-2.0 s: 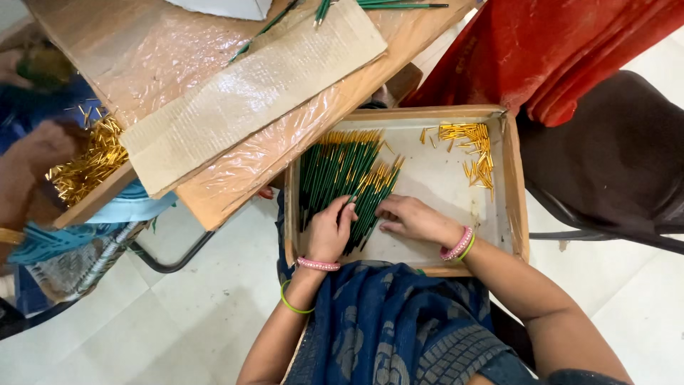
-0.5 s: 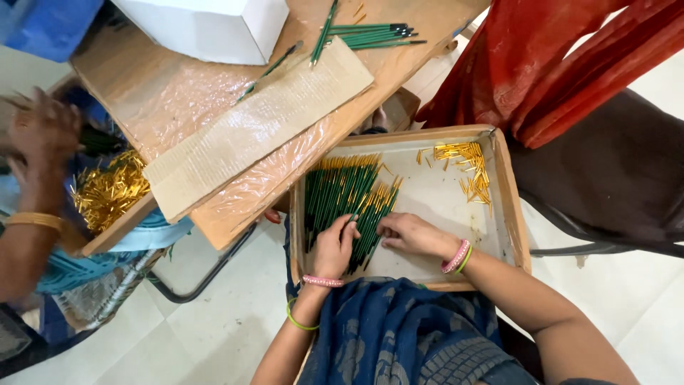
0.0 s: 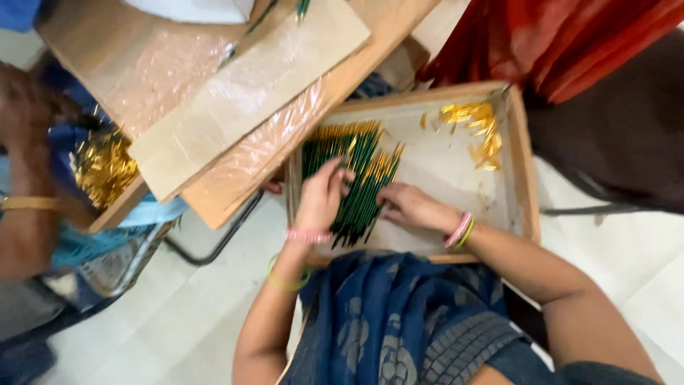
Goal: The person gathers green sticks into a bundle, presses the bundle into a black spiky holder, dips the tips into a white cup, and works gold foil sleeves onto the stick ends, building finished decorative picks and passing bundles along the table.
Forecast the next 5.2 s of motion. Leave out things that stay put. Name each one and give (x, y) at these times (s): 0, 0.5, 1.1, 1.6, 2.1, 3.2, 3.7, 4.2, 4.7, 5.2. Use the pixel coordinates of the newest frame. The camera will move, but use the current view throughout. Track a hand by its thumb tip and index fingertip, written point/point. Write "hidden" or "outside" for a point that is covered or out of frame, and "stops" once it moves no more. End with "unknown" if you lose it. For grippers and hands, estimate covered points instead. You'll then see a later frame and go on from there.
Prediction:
left hand: (338, 172)/(344, 157) (330, 166)/(331, 144) (345, 171)/(346, 159) (351, 176)/(347, 166) (346, 175)/(345, 167) (352, 179)/(347, 175) (353, 179)/(348, 177) (351, 183)/(347, 180) (352, 184)/(347, 182) (356, 177)/(352, 180)
right hand: (383, 217)/(381, 206) (383, 215)/(380, 198) (380, 217)/(376, 195) (378, 218)/(371, 198) stops

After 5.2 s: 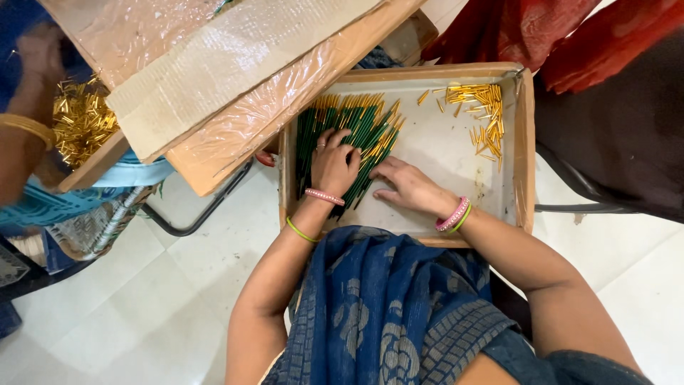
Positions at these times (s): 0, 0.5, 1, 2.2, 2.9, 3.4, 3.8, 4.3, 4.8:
right hand: (377, 196)/(373, 178) (377, 196)/(374, 178) (377, 197)/(374, 178) (377, 197)/(374, 179) (378, 197)/(373, 178) (378, 197)/(374, 178) (378, 197)/(375, 179) (377, 197)/(374, 179) (381, 167)/(383, 150)

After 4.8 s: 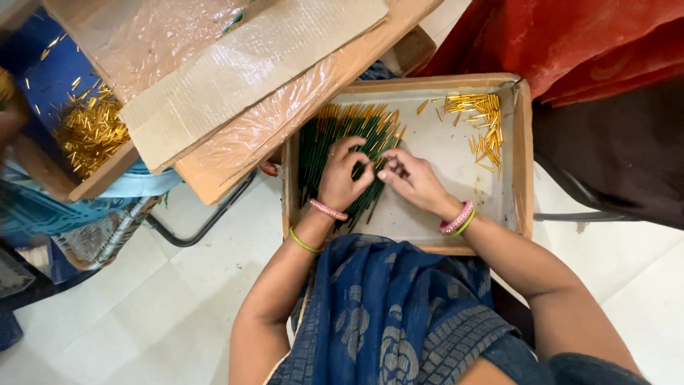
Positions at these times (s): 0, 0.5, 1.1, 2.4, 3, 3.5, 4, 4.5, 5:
bundle of green sticks with gold tips: (347, 155) (347, 161) (389, 155) (389, 155) (389, 155) (389, 155) (389, 155) (384, 160) (383, 162)
single green stick: (383, 164) (420, 151) (418, 14) hidden hidden hidden hidden hidden hidden
left hand: (370, 167)/(364, 162) (385, 174)/(379, 167) (387, 183)/(384, 176) unknown
right hand: (382, 174)/(383, 157) (415, 149)/(413, 148) (421, 21)/(418, 17) outside outside outside (435, 157)/(441, 132) (416, 177)/(444, 136) (413, 179)/(424, 154)

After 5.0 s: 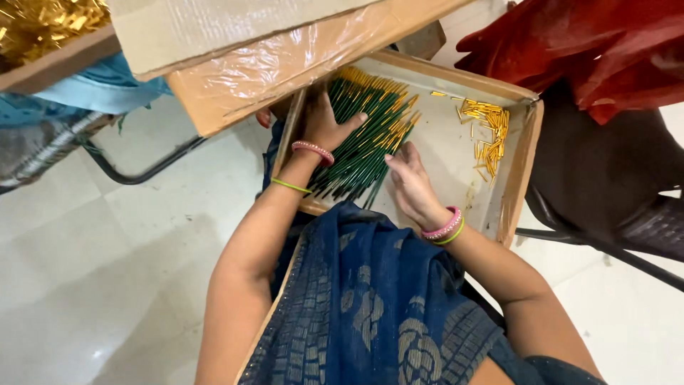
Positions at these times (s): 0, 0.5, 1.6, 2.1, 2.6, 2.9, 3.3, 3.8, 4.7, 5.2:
bundle of green sticks with gold tips: (361, 137) (391, 130) (406, 132) (426, 175) (400, 176) (414, 177) (403, 168) (403, 168) (346, 99) (373, 139)
left hand: (362, 115)/(318, 82) (382, 165)/(368, 137) (389, 175)/(383, 157) (413, 196)/(411, 143) (412, 178)/(410, 142) (418, 191)/(426, 159) (408, 183)/(398, 137) (404, 179)/(397, 134) (332, 122)/(323, 91) (356, 156)/(349, 135)
right hand: (390, 159)/(406, 140) (394, 151)/(385, 146) (389, 152)/(380, 146) (383, 191)/(394, 165) (379, 168)/(400, 145) (380, 176)/(405, 148) (375, 175)/(412, 137) (378, 172)/(424, 136) (438, 162)/(455, 153) (487, 143)/(494, 136)

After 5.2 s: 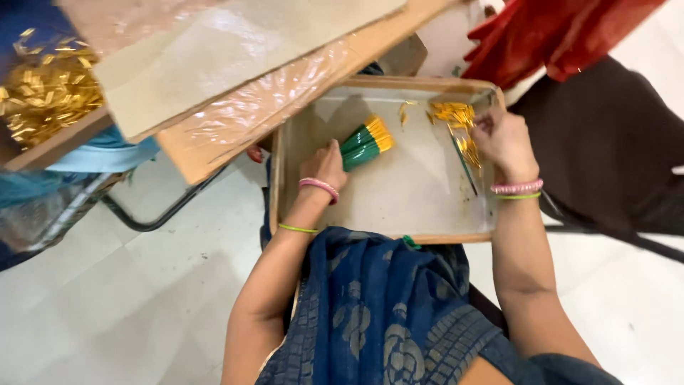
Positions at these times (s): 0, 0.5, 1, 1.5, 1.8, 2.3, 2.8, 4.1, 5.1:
bundle of green sticks with gold tips: (358, 148) (376, 157) (379, 153) (392, 180) (412, 145) (528, 65) (524, 31) hidden hidden
single green stick with gold tip: (464, 163) (506, 126) hidden hidden hidden hidden hidden hidden hidden
shallow tray with brown rim: (387, 160) (403, 162) stops
left hand: (343, 169)/(333, 150) (376, 188)/(374, 175) (393, 185)/(385, 159) (394, 187)/(392, 158) (405, 199)/(399, 156) (414, 210)/(418, 182) (410, 213)/(416, 206) outside outside
right hand: (468, 130)/(473, 122) (458, 161)/(459, 149) (396, 173)/(398, 144) (366, 200)/(367, 187) (391, 153)/(390, 144) (530, 55)/(516, 51) (555, 3)/outside outside outside

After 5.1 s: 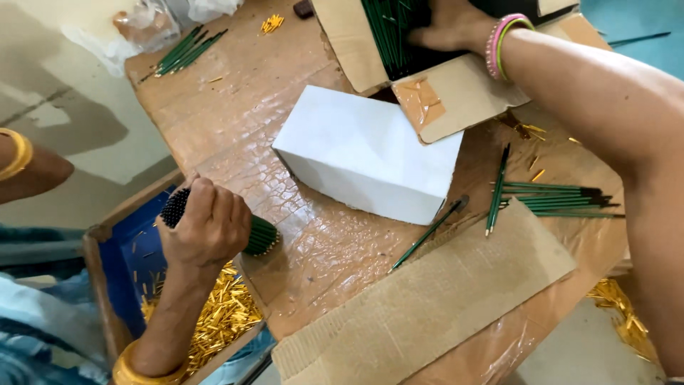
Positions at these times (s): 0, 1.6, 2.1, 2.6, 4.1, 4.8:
bundle of plain green sticks: (390, 32) hidden (611, 353) (536, 362) (494, 376) (487, 376)
open brown cardboard box: (444, 53) (428, 64) hidden hidden hidden hidden
left hand: (209, 183)/(206, 184) (370, 323)/(373, 311) outside (490, 384)/(471, 347) (488, 378)/(474, 339) (490, 375)/(481, 340)

